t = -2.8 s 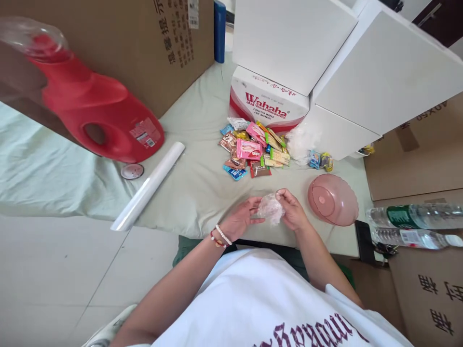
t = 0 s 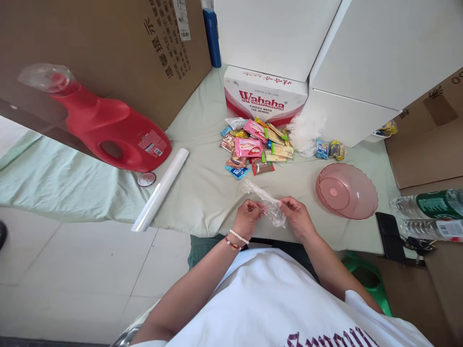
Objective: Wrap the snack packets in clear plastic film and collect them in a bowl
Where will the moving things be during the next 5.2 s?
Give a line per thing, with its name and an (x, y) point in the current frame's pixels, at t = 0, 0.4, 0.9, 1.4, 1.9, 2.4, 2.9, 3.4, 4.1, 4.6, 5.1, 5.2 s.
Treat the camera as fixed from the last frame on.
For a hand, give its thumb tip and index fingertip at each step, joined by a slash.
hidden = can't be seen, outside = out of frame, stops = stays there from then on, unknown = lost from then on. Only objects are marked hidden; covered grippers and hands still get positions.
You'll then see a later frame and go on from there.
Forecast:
clear plastic film sheet: (268, 203) (267, 203) (269, 207) (271, 208) (269, 205) (276, 205) (278, 199) (277, 207) stops
left hand: (264, 207)/(255, 208) (257, 209)/(257, 200) (244, 189)/(248, 198) (241, 187)/(247, 192) (237, 184)/(245, 192) (251, 203)/(257, 202) (253, 207)/(254, 191) (252, 205)/(252, 192) (247, 218)/(251, 193) (242, 221)/(250, 196) (236, 215)/(248, 197) (239, 207)/(247, 197)
right hand: (277, 203)/(278, 206) (282, 202)/(281, 205) (291, 202)/(291, 204) (291, 202)/(292, 197) (287, 179)/(289, 182) (290, 175)/(290, 179) (296, 168)/(298, 176) (298, 198)/(297, 195) (307, 208)/(307, 208) (299, 201)/(300, 201) (295, 208)/(290, 206) (269, 224)/(263, 221)

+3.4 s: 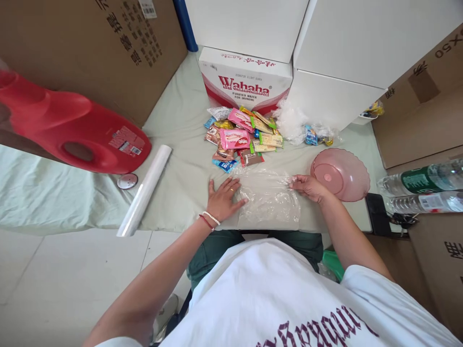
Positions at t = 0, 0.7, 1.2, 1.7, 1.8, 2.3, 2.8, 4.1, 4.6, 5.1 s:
green and cream snack packets: (268, 142) (268, 142) (268, 142) (268, 142) (268, 142) (268, 142) (268, 142) (265, 146) (290, 165) (289, 162)
left hand: (243, 198)/(243, 185) (240, 212)/(242, 186) (235, 215)/(242, 189) (229, 210)/(239, 190) (230, 201)/(239, 191) (244, 194)/(242, 180) stops
right hand: (289, 187)/(289, 183) (298, 196)/(299, 195) (290, 190)/(292, 189) (287, 197)/(282, 195) (262, 215)/(256, 213) (264, 204)/(259, 195) (278, 149)/(273, 138) (270, 154)/(267, 145) (300, 176)/(294, 176) (291, 166)/(286, 150)

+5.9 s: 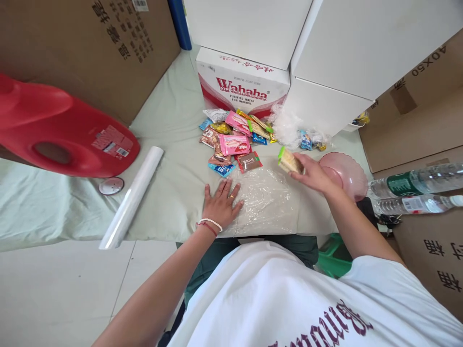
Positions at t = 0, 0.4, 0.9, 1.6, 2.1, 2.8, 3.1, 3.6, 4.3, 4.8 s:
green and cream snack packets: (290, 162) (250, 198) (254, 198) (257, 197) (253, 198) (254, 199) (251, 198) (274, 192) (255, 201) (255, 201)
right hand: (288, 174)/(288, 155) (259, 205)/(248, 191) (260, 192)/(250, 190) (266, 204)/(262, 190) (258, 205)/(255, 191) (264, 205)/(258, 193) (254, 208)/(251, 193) (275, 200)/(275, 190) (266, 235)/(263, 210) (277, 207)/(273, 209)

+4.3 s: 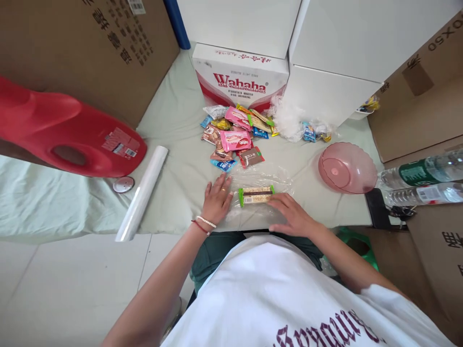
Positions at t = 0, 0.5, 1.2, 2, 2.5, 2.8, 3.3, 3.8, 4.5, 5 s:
clear plastic film sheet: (259, 200) (257, 191) (253, 185) (256, 191) (257, 191) (256, 192) (261, 191) (259, 193) (242, 189) (248, 187)
green and cream snack packets: (256, 196) (256, 196) (256, 192) (250, 192) (251, 192) (252, 192) (256, 191) (254, 192) (242, 189) (248, 187)
left hand: (230, 194)/(232, 179) (226, 201)/(227, 202) (241, 207)/(250, 195) (225, 181)/(224, 167) (233, 188)/(230, 187) (227, 185)/(223, 186) (252, 195)/(257, 193) (257, 209)/(258, 194) (239, 207)/(248, 196) (241, 201)/(248, 190)
right hand: (268, 229)/(264, 204) (279, 201)/(275, 202) (255, 172)/(256, 157) (254, 200)/(242, 201) (254, 202)/(248, 200) (256, 200)/(239, 191) (255, 216)/(245, 205) (277, 195)/(279, 195) (253, 184)/(250, 187) (253, 197)/(247, 188)

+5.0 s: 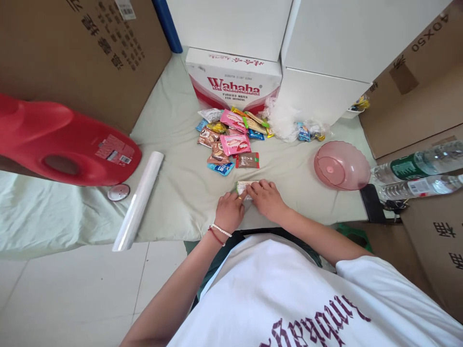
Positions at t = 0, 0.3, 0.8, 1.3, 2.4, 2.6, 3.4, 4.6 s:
clear plastic film sheet: (247, 189) (250, 182) (261, 193) hidden (325, 171) stops
green and cream snack packets: (247, 189) (250, 182) (261, 193) hidden (325, 171) stops
film-wrapped blue snack packet: (303, 132) (303, 132) (303, 132) (303, 132) (302, 124) (312, 119) (340, 168) (340, 168)
film-wrapped yellow snack packet: (318, 135) (318, 135) (318, 135) (318, 135) (318, 135) (318, 135) (318, 135) (314, 124)
clear plastic film sheet: hidden hidden hidden hidden hidden hidden (313, 128) (228, 209)
left hand: (241, 203)/(247, 191) (232, 196)/(232, 189) (269, 196)/(262, 187) (218, 200)/(215, 195) (201, 214)/(204, 208) (201, 215)/(204, 208) (202, 214)/(202, 208) (220, 209)/(220, 207)
right hand: (252, 198)/(246, 189) (261, 189)/(252, 182) (273, 197)/(264, 192) unknown

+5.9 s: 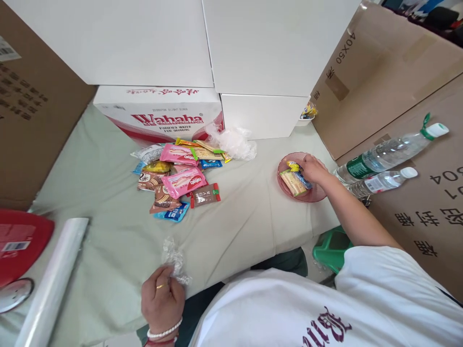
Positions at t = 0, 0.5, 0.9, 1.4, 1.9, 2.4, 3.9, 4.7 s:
film-wrapped yellow snack packet: (295, 167) (281, 146) stops
clear plastic film sheet: (174, 260) (163, 270) (172, 279) (226, 229) (232, 227) (234, 231) (248, 207) (244, 217)
pink translucent bowl: (303, 177) (303, 177) (284, 152) stops
left hand: (172, 276)/(173, 267) (153, 282)/(146, 282) (165, 290)/(153, 289) (214, 248)/(206, 240) (223, 246)/(219, 233) (207, 251)/(201, 249) (222, 218)/(219, 224) (209, 247)/(221, 219)
right hand: (300, 170)/(295, 161) (308, 204)/(310, 195) (289, 173)/(288, 166) (224, 227)/(225, 222) (232, 218)/(229, 220) (244, 211)/(245, 211) (241, 247)/(226, 243) (230, 246)/(226, 245)

